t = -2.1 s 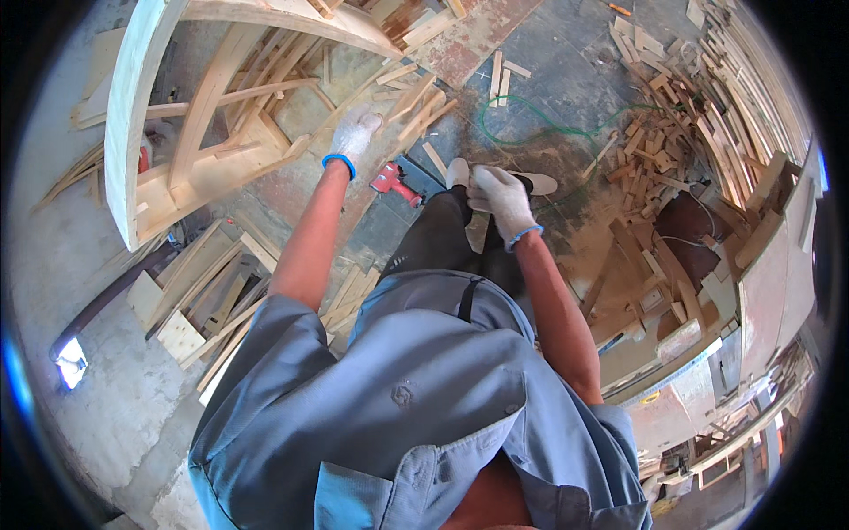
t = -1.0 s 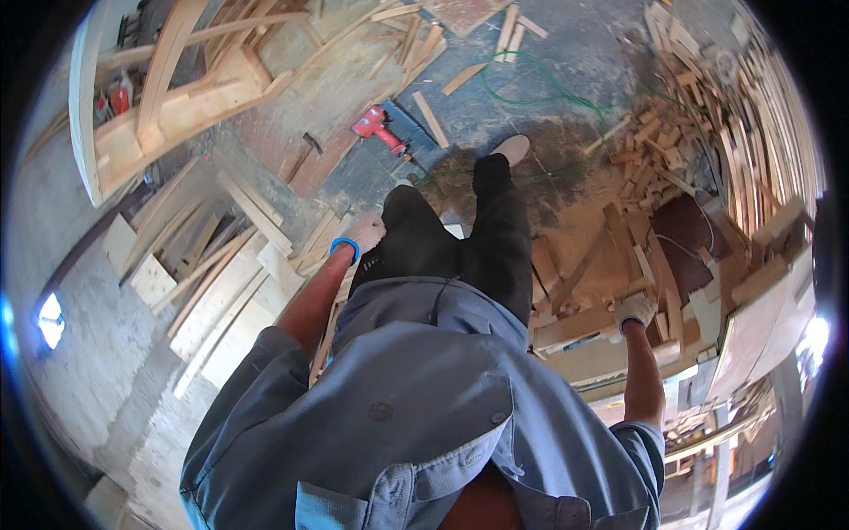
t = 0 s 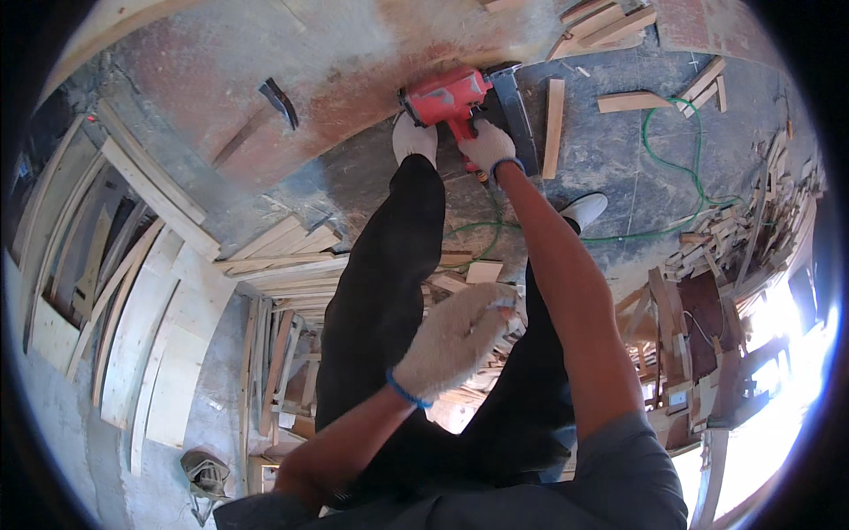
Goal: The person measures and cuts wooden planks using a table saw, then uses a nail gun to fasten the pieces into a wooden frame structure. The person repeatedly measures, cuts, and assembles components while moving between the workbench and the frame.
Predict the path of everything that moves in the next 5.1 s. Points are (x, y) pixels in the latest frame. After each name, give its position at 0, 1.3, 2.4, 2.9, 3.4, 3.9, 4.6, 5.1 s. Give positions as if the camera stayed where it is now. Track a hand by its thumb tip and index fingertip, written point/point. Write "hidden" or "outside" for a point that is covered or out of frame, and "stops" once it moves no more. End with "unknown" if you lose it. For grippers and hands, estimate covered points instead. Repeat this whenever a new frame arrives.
red pneumatic nail gun: (460, 106) (779, 270) (740, 222) hidden hidden (750, 294) hidden (729, 212)
green air hose: (670, 166) (521, 248) (634, 184) (653, 198) (660, 215) (662, 207) (653, 207) (634, 171)
left hand: (504, 312)/(505, 300) (486, 238)/(491, 240) (496, 213)/(504, 214) (565, 260)/(572, 255) (556, 258)/(558, 257) (568, 238)/(571, 236) (563, 252)/(565, 252) (565, 244)/(567, 244)
right hand: (461, 141)/(471, 134) (746, 249)/(739, 243) (742, 234)/(755, 205) (780, 195)/(780, 187) (806, 185)/(806, 178) (750, 301)/(757, 295) (797, 192)/(794, 192) (707, 222)/(713, 208)

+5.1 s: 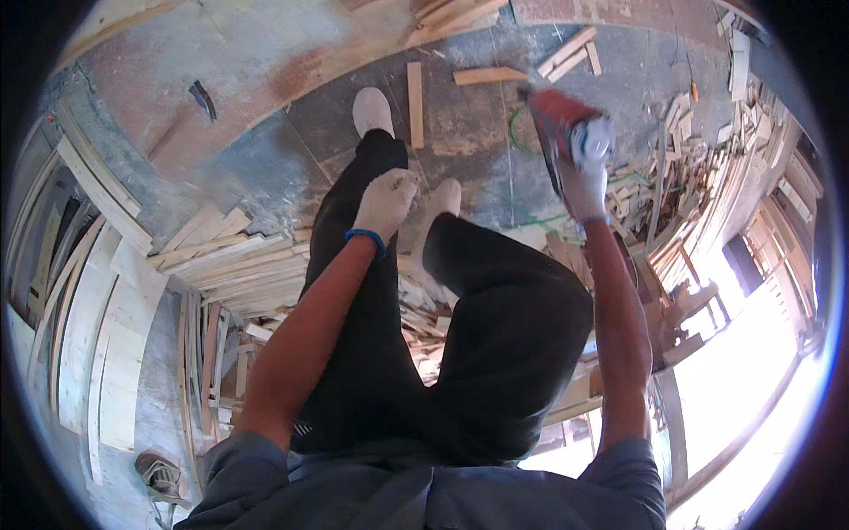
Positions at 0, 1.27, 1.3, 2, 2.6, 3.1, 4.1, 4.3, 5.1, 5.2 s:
red pneumatic nail gun: (568, 132) (585, 94) (584, 89) (573, 78) (624, 66) (701, 90) hidden hidden hidden (714, 5)
green air hose: (517, 139) (568, 204) (562, 200) (582, 182) (602, 205) (593, 157) (641, 74) (634, 73) (621, 77) (631, 98)
left hand: (410, 183)/(416, 185) outside outside unknown
right hand: (558, 152)/(567, 142) (579, 99)/(581, 98) (576, 97)/(579, 95) (554, 78)/(552, 82) (604, 67)/(610, 61) (673, 89)/(665, 93) unknown

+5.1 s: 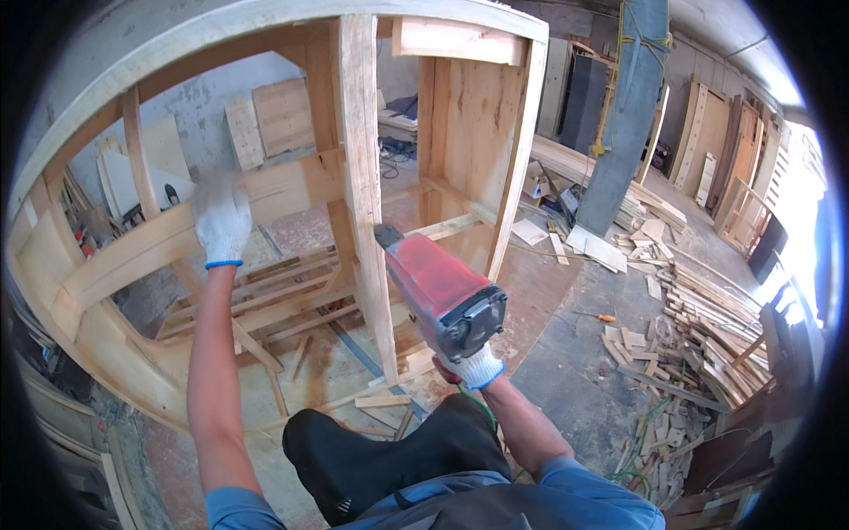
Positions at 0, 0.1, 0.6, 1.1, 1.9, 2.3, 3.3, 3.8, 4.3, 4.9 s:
red pneumatic nail gun: (440, 294) (453, 305) (561, 216) (578, 142) (559, 117) (551, 117) (538, 431) (545, 438) (542, 363) (619, 114)
green air hose: (486, 408) (493, 413) (504, 375) (535, 350) (511, 322) (475, 348) hidden hidden (546, 477) (518, 386)
left hand: (238, 186)/(227, 179) (239, 187)/(229, 178) (216, 169)/(210, 171) (209, 171)/(202, 182) (211, 169)/(206, 182) (219, 170)/(211, 184) (152, 261)/(142, 263) (146, 256)/(136, 254) (360, 110)/(355, 101) (373, 1)/(362, 28)
right hand: (422, 339)/(419, 315) (437, 334)/(439, 312) (543, 231)/(543, 245) (565, 141)/(560, 147) (537, 104)/(534, 110) (523, 111)/(524, 117) (533, 436)/(533, 435) (535, 446)/(536, 446) (533, 369)/(532, 362) (618, 112)/(616, 127)

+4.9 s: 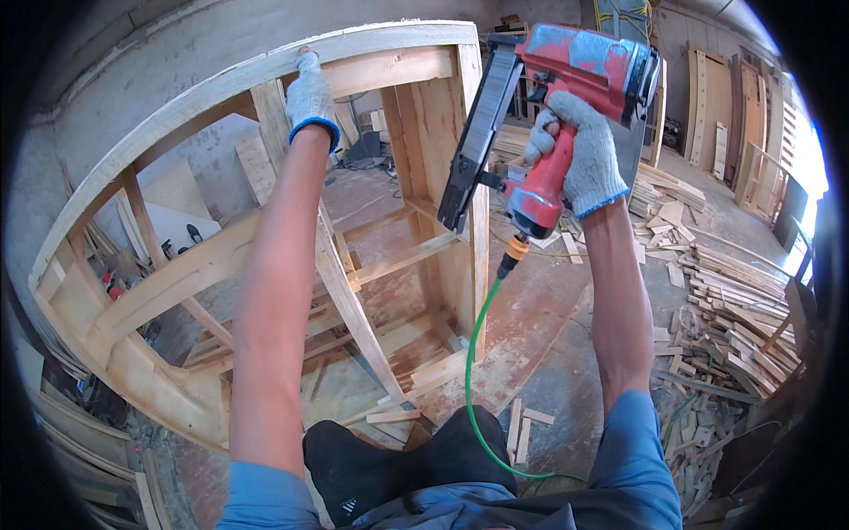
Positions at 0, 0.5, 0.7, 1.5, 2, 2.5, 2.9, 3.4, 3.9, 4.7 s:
red pneumatic nail gun: (557, 99) (526, 73) (494, 74) (424, 66) (523, 108) (551, 102) (539, 99) (537, 106) (553, 115) (571, 364)
green air hose: (471, 404) (488, 377) (471, 380) (460, 388) (480, 395) (504, 378) (508, 374) (512, 370) (515, 376) (594, 487)
left hand: (305, 49)/(311, 72) (307, 46)/(321, 82) (313, 43)/(327, 81) (305, 51)/(336, 75) (304, 46)/(313, 63) (305, 46)/(320, 69) (309, 44)/(318, 65) (307, 44)/(324, 66) (305, 46)/(304, 66) (366, 188)/(366, 169)
right hand: (555, 97)/(557, 115) (514, 70)/(515, 82) (476, 79)/(476, 90) (402, 94)/(407, 100) (501, 120)/(502, 130) (533, 97)/(533, 106) (525, 97)/(526, 108) (520, 105)/(521, 115) (540, 111)/(542, 121) (559, 374)/(559, 372)

